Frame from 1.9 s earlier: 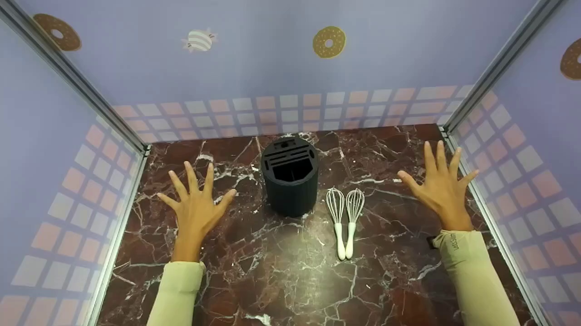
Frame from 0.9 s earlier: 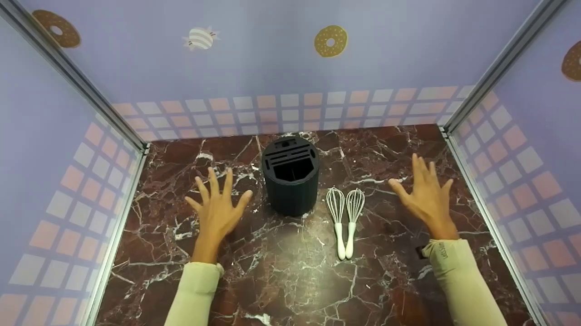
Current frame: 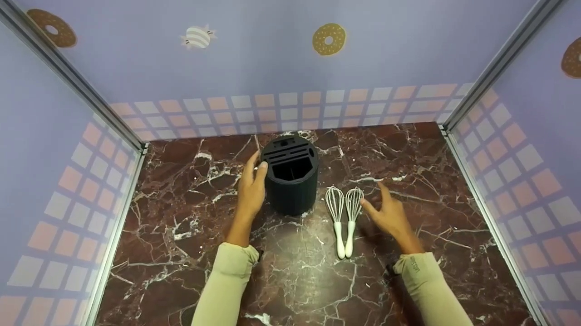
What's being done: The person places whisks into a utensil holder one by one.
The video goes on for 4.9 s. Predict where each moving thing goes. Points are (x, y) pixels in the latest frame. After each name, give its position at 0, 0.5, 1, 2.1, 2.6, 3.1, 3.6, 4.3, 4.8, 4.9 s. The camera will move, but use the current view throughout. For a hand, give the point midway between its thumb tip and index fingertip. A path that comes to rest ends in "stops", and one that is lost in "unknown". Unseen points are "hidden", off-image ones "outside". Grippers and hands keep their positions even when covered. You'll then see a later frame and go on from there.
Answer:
white wire whisk: (351, 222) (351, 222) (352, 222) (348, 195) (339, 172) (324, 154) (311, 138) (296, 145) (290, 159) (289, 161)
right hand: (367, 186) (353, 203) (352, 208) (350, 182) (340, 159) (326, 141) (314, 127) (299, 133) (285, 146) (283, 148)

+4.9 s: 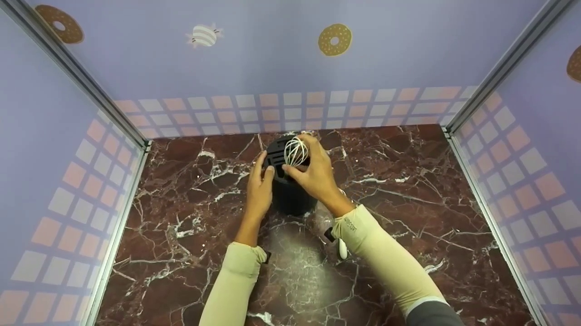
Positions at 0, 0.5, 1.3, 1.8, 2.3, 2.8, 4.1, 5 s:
white wire whisk: (293, 160) (289, 168) (294, 172) stops
white wire whisk: (342, 243) (342, 243) (342, 243) (342, 243) (342, 243) (342, 243) (339, 224) (334, 174)
right hand: (288, 148) (282, 158) (298, 156) (349, 152) (356, 172) (342, 196) (336, 214) (338, 159)

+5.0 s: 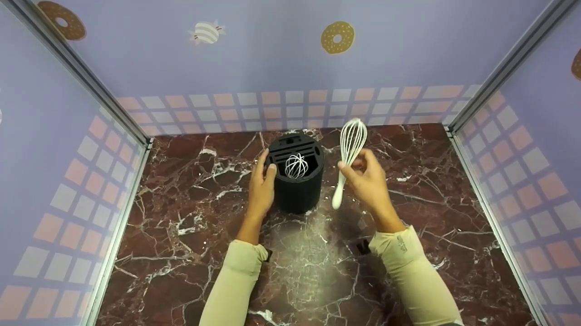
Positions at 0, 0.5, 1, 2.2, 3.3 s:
white wire whisk: (346, 165) (341, 136) (324, 142) (319, 154) (310, 162)
right hand: (340, 157) (335, 129) (319, 134) (314, 140) (309, 156)

